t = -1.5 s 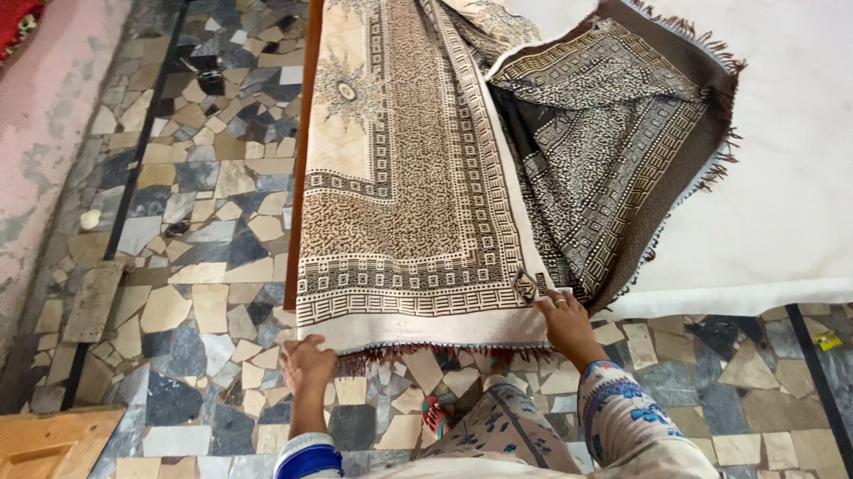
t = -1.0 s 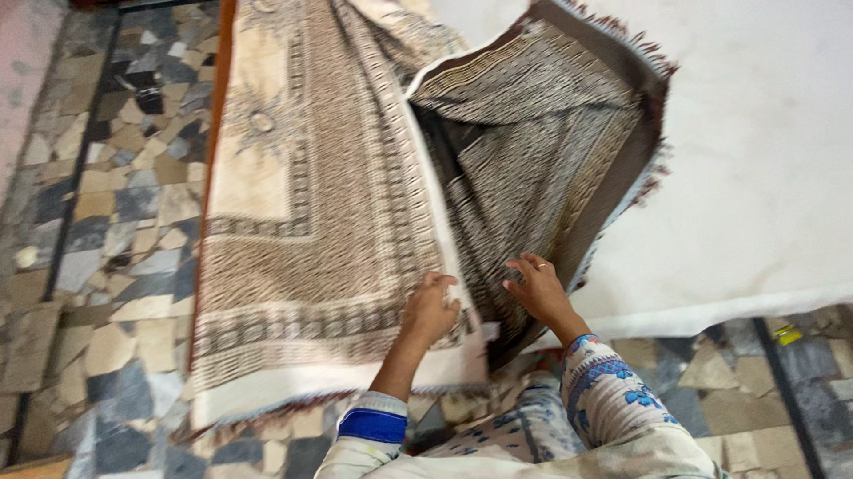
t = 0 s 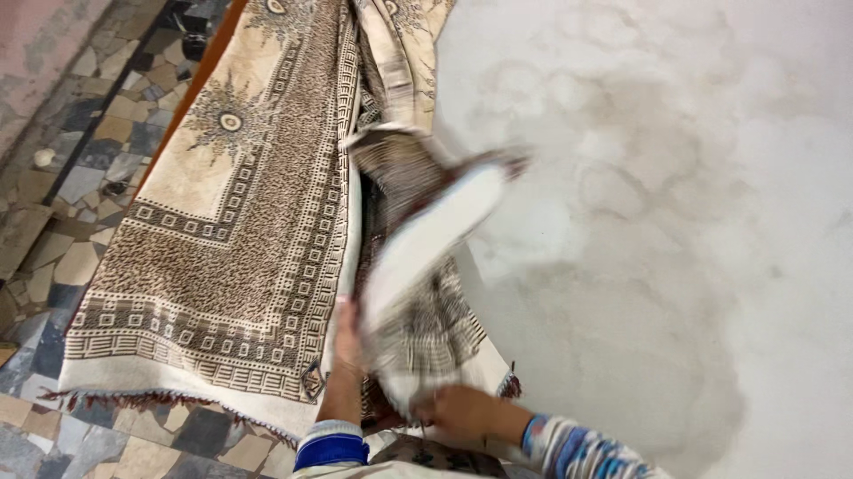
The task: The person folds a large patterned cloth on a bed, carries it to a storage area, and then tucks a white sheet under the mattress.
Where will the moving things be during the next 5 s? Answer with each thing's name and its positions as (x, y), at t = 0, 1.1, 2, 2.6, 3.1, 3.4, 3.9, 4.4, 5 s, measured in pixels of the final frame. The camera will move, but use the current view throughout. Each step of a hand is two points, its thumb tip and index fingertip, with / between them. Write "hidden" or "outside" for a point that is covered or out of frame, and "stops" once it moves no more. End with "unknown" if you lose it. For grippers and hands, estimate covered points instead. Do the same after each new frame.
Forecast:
beige and brown patterned fringed cloth: (307, 226) (311, 252) (375, 262) (320, 291) (212, 276) (224, 237) (234, 221) (286, 216) (269, 235)
left hand: (347, 305)/(368, 302) (361, 403)/(334, 393) (360, 362)/(370, 349) (398, 453)/(390, 390) (229, 415)/(244, 393) (239, 441)/(246, 405) (130, 376)/(135, 364) (169, 365)/(178, 350) (198, 337)/(202, 328)
right hand: (438, 426)/(420, 419) (528, 352)/(529, 349) (772, 403)/(759, 395) (545, 403)/(526, 395) outside (254, 320)/(264, 275) (130, 265)/(160, 230) (148, 305)/(168, 295) (104, 355)/(133, 345)

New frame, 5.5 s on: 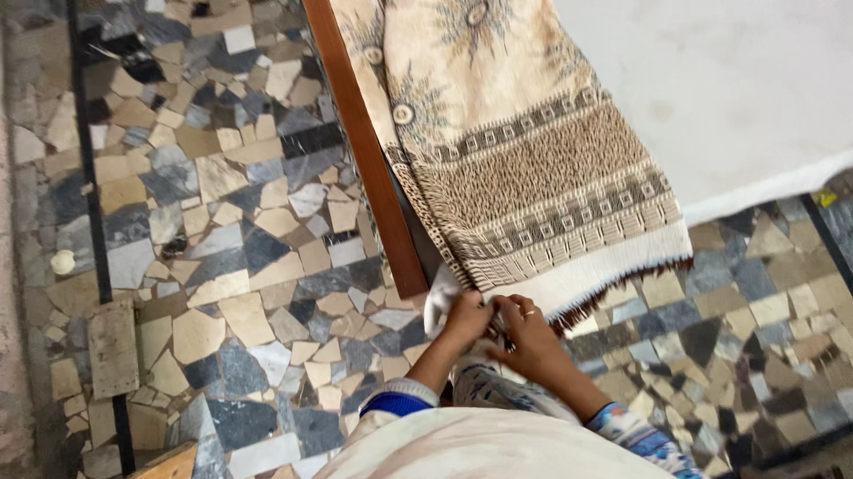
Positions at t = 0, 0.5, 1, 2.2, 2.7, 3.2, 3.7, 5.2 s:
beige and brown patterned fringed cloth: (507, 133) (476, 78) (441, 50) (452, 24) outside (464, 36) (439, 48) (424, 25)
left hand: (492, 308)/(493, 306) (475, 213)/(465, 224) (409, 101)/(396, 117) (386, 57)/(383, 65) outside (428, 132)/(432, 138) (423, 160)/(423, 170) outside
right hand: (488, 346)/(503, 294) (517, 268)/(508, 253) (506, 310)/(507, 289) (576, 310)/(583, 296) outside (576, 257)/(592, 259) (416, 158)/(423, 143) (416, 112)/(430, 121)

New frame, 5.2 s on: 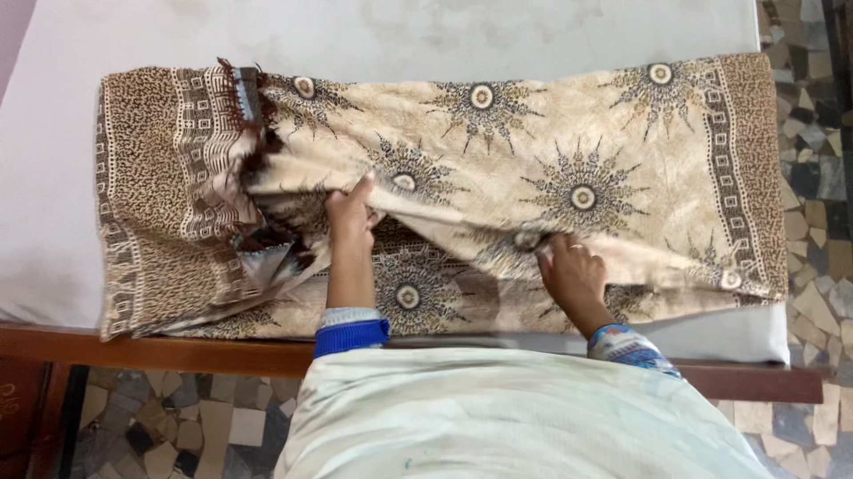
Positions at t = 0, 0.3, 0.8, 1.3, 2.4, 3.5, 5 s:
beige and brown patterned fringed cloth: (446, 193) (449, 190) (430, 187) (423, 159) (422, 176) (434, 190) (460, 189)
left hand: (371, 177)/(371, 190) (394, 232)/(373, 233) (303, 238)/(318, 242) (73, 227)/(116, 226) (245, 238)/(245, 236) (426, 268)/(428, 273) (323, 296)/(311, 299)
right hand: (545, 264)/(560, 253) (556, 253)/(541, 261) (564, 268)/(556, 267) (547, 260)/(544, 259) (471, 269)/(490, 263) (564, 258)/(569, 254) (769, 260)/(775, 250)

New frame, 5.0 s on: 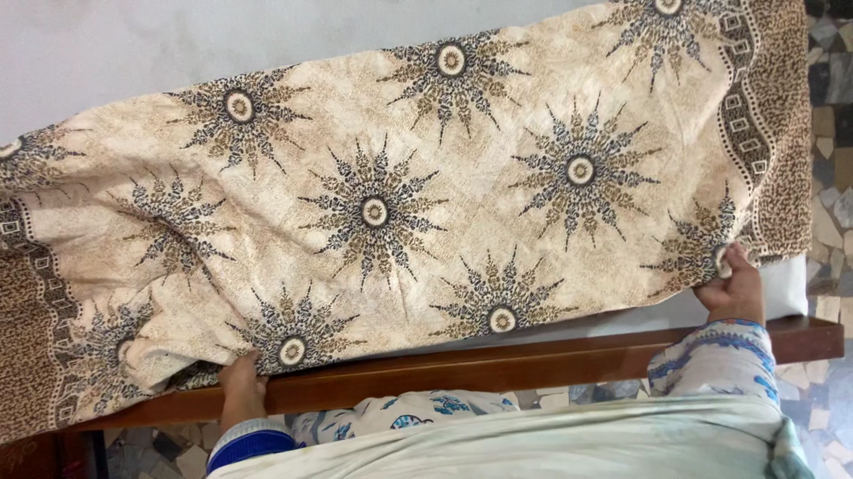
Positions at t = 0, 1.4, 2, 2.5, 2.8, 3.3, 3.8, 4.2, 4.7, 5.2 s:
beige and brown patterned fringed cloth: (386, 213) (356, 186) (322, 206) (310, 238) (301, 269) (285, 270) (271, 264) (312, 263) (351, 246) (314, 226)
left hand: (256, 351)/(245, 355) (137, 356)/(112, 360) (8, 364)/outside outside/(3, 383) outside outside/(6, 411) outside (189, 450)/(233, 406) (112, 463)/(148, 429) outside
right hand: (724, 252)/(731, 238) (423, 299)/(425, 285) (422, 309)/(430, 296) (303, 390)/(300, 365) (351, 386)/(360, 357) (245, 395)/(258, 351) (208, 391)/(214, 361) (278, 275)/(289, 271) (273, 238)/(289, 217) (191, 239)/(192, 232)

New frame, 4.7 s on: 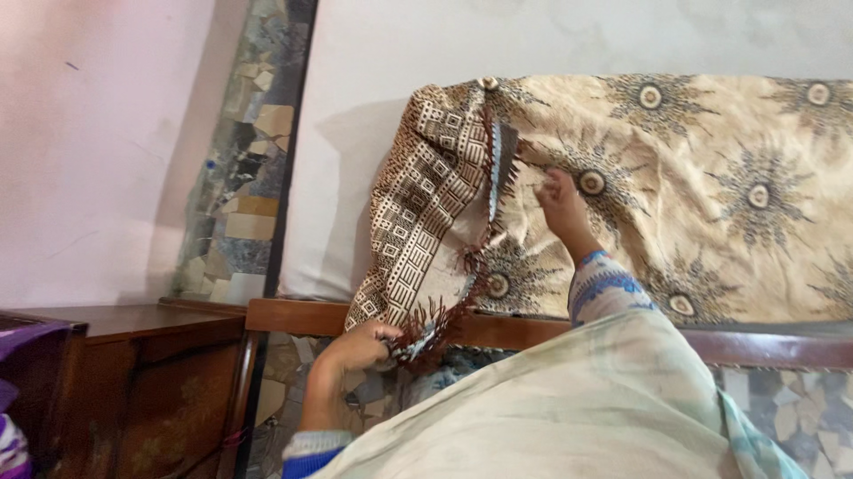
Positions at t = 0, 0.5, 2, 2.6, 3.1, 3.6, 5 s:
beige and brown patterned fringed cloth: (653, 200) (610, 178) (606, 188) (640, 194) (672, 172) (671, 155) (678, 249)
left hand: (379, 357)/(400, 337) (303, 386)/(308, 376) (189, 312)/(194, 306) (282, 330)/(275, 345) (253, 282)/(258, 273) (194, 159)/(185, 151) (544, 221)/(549, 224)
right hand: (538, 188)/(550, 173) (462, 177)/(454, 173) (545, 275)/(534, 261) (581, 309)/(578, 300) (621, 289)/(623, 262) (740, 154)/(725, 140) (615, 321)/(620, 305)

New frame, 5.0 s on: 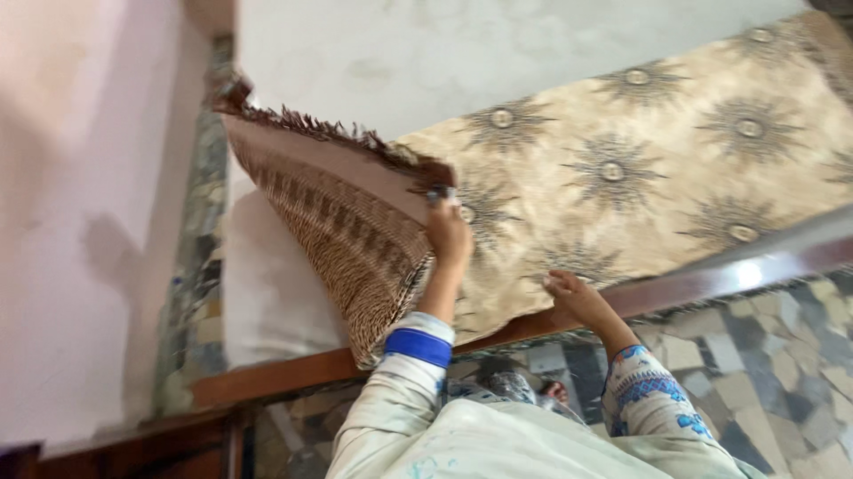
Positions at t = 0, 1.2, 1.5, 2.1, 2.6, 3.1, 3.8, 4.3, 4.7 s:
beige and brown patterned fringed cloth: (560, 200) (635, 224) (682, 211) (823, 142) (698, 205) (773, 173) (759, 197) (740, 189) (704, 211)
left hand: (455, 210)/(461, 212) (565, 324)/(570, 291) (502, 345)/(495, 329) (741, 229)/(753, 207) (719, 308)/(716, 298) (816, 250)/(815, 235) (756, 331)/(750, 317) (698, 369)/(673, 344) (698, 322)/(678, 282)
right hand: (547, 283)/(552, 274) (570, 294)/(563, 295) (611, 254)/(601, 246) outside outside outside/(845, 260) (762, 149)/(751, 129) (669, 307)/(642, 304) (811, 114)/(794, 111)

